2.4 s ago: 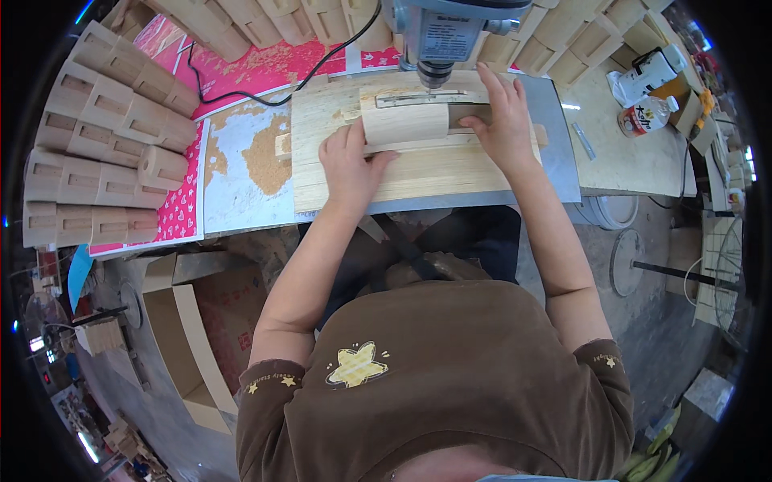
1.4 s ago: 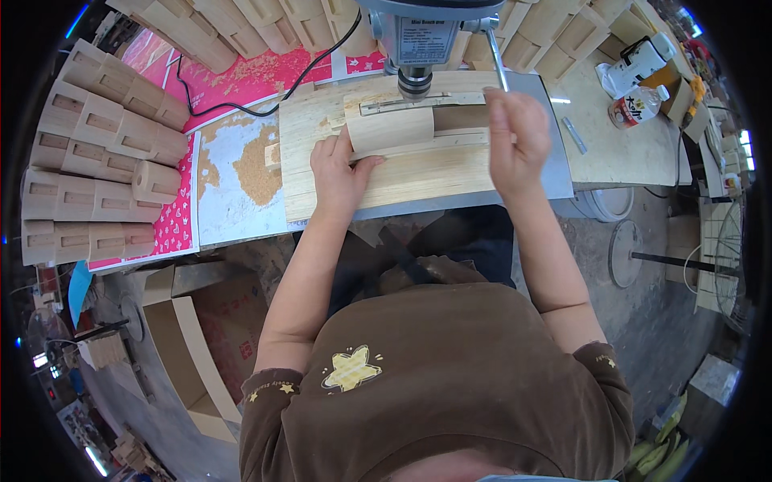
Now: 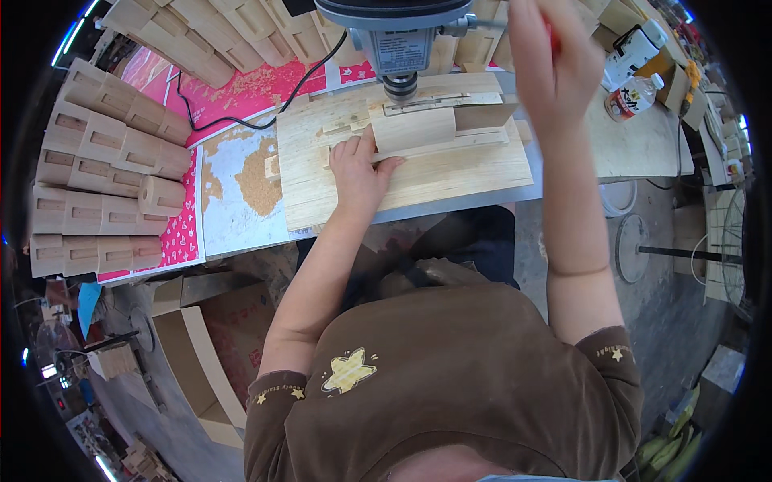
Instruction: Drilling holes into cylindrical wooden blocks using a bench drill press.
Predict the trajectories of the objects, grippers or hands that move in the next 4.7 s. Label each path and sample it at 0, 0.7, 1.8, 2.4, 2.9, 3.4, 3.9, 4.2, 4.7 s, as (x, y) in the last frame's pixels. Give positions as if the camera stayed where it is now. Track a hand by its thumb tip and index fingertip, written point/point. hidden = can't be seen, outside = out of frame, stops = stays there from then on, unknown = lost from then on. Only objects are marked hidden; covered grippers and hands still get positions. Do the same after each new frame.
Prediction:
slotted cylindrical wooden block: (413, 124) (387, 152) (132, 181) stops
wooden jig with metal bracket: (470, 119) (456, 155) (460, 225) (456, 222) (430, 160) (440, 159) stops
drill press feed lever with red knob: (513, 28) hidden hidden outside outside outside outside hidden hidden
left hand: (399, 162)/(373, 125) (357, 180)/(343, 153) (198, 124)/(176, 118) (372, 150)/(364, 140) outside (218, 35)/(199, 7) unknown
right hand: (506, 12)/outside (505, 145)/(505, 124) (520, 220)/(518, 198) (512, 218)/(513, 198) (478, 172)/(479, 144) unknown

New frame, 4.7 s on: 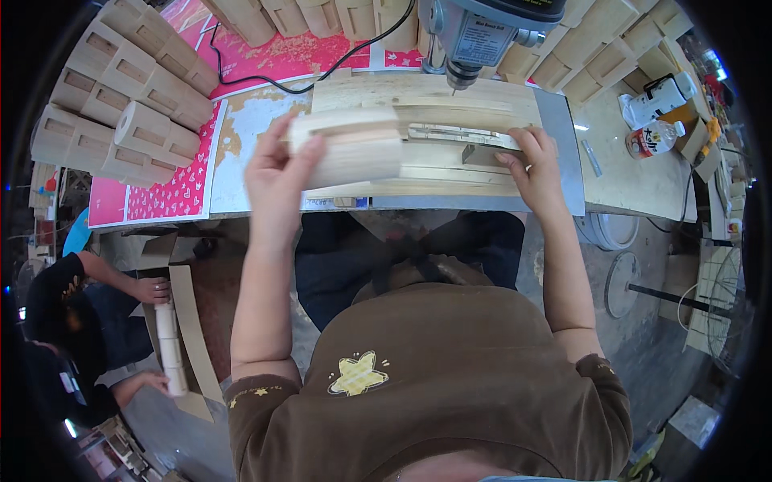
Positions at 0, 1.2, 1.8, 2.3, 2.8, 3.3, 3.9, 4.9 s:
slotted cylindrical wooden block: (346, 147) (429, 117) (424, 121) (425, 120) (450, 120) (456, 120) (451, 119) (377, 152)
wooden jig with metal bracket: (464, 154) (480, 123) (481, 126) (483, 127) (505, 128) (504, 125) (506, 128) (482, 144)
drill press feed lever with red knob: hidden hidden hidden (538, 73) (537, 76) (535, 80) outside hidden
left hand: (313, 136)/(291, 112) (406, 156)/(387, 114) (402, 157)/(390, 118) (402, 156)/(392, 118) (428, 156)/(418, 118) (429, 150)/(420, 117) (436, 148)/(423, 122) (354, 129)/(350, 154)
right hand: (502, 155)/(509, 132) (493, 127)/(508, 86) outside (522, 111)/(519, 101) outside (522, 112)/(521, 102) outside unknown

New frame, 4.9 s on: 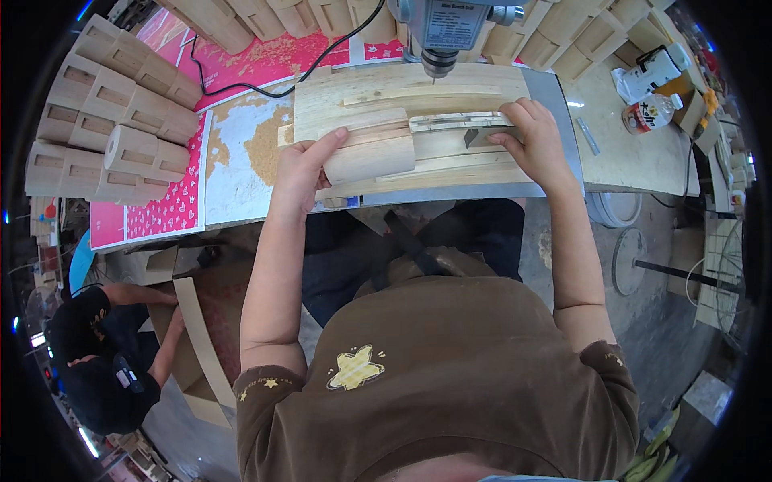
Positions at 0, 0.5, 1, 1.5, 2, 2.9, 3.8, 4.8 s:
slotted cylindrical wooden block: (365, 147) (380, 141) (425, 107) (409, 108) (410, 109) (441, 108) (436, 108) (347, 165)
wooden jig with metal bracket: (472, 131) (459, 142) (479, 109) (468, 109) (470, 111) (497, 110) (493, 109) (459, 157)
drill press feed lever with red knob: hidden hidden hidden hidden (528, 41) (547, 25) hidden hidden
left hand: (339, 127)/(337, 152) (356, 118)/(350, 141) (416, 158)/(382, 114) (391, 149)/(370, 112) (391, 150)/(373, 112) (413, 145)/(398, 108) (417, 141)/(402, 113) (312, 161)/(309, 175)

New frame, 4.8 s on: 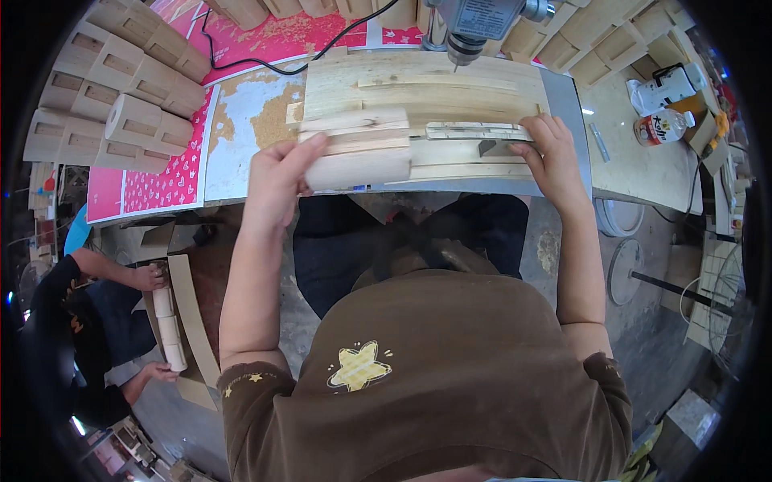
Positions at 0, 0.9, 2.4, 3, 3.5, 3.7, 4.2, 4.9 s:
slotted cylindrical wooden block: (356, 148) (431, 97) (464, 99) (459, 98) (459, 98) (457, 94) (296, 147) (95, 110)
wooden jig with metal bracket: (470, 149) (488, 101) (519, 108) (513, 106) (515, 105) (513, 102) (475, 163) (458, 162)
left hand: (320, 141)/(316, 156) (415, 140)/(387, 91) (429, 134)/(415, 92) (430, 131)/(419, 91) (434, 135)/(420, 94) (435, 131)/(416, 97) (285, 177)/(262, 146) (100, 96)/(84, 100)
right hand: (516, 148)/(523, 127) (497, 100)/(502, 64) unknown

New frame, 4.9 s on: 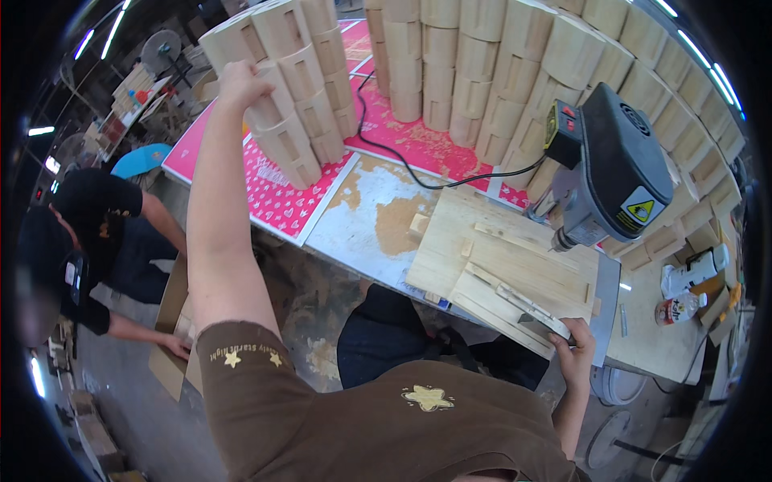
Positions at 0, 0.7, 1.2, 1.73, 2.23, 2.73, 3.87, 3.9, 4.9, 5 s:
slotted cylindrical wooden block: hidden (477, 11) (468, 12) (461, 170) (471, 282) (529, 278) (514, 252) (514, 253) (535, 261) (538, 261)
wooden jig with metal bracket: (519, 311) (513, 316) (512, 315) (515, 307) (524, 301) (560, 298) (553, 270) (552, 271) (571, 278) (573, 280)
drill press feed lever with red knob: hidden (655, 189) (655, 189) hidden hidden hidden (617, 240) (615, 243) (620, 239) (614, 248)
left hand: (272, 87)/(254, 75) (491, 29)/(452, 4) (479, 24)/(442, 10) (446, 140)/(442, 131) (482, 274)/(472, 252) (500, 310)/(498, 269) (483, 275)/(487, 244) (484, 275)/(487, 244) (505, 280)/(506, 253) (507, 281)/(508, 253)
right hand: (553, 336)/(560, 324) (546, 337)/(553, 326) (545, 337)/(552, 324) (555, 333)/(564, 315) (562, 311)/(564, 296) (571, 302)/(581, 284) (615, 269)/(609, 262) (607, 272)/(601, 266) (626, 264)/(621, 262) (605, 276)/(601, 272)

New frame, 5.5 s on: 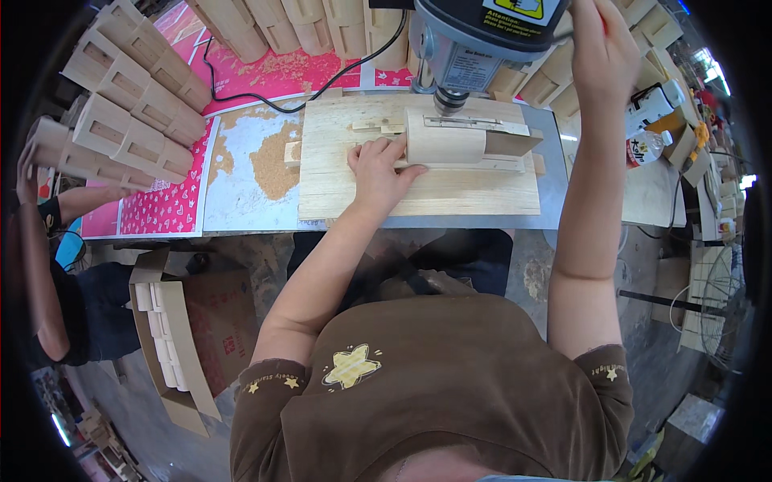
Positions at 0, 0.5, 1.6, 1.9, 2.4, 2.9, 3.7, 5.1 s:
slotted cylindrical wooden block: (445, 137) (435, 147) (435, 160) (420, 136) (420, 137) (419, 137) (443, 139) (400, 159)
wooden jig with metal bracket: (498, 143) (485, 157) (483, 171) (470, 142) (474, 144) (473, 142) (492, 144) (473, 169)
drill press feed lever with red knob: (567, 34) hidden hidden hidden hidden (530, 98) (543, 76) hidden
left hand: (420, 172)/(409, 137) (408, 175)/(397, 153) (411, 188)/(392, 159) (399, 176)/(383, 138) (397, 176)/(384, 141) (393, 175)/(383, 140) (418, 173)/(410, 139) (373, 188)/(359, 168)
right hand: (577, 6)/(570, 4) (501, 154)/(505, 133) (499, 171)/(504, 148) (485, 144)/(489, 116) outside (516, 127)/(514, 122) (572, 77)/(559, 74) (515, 169)/(518, 150)

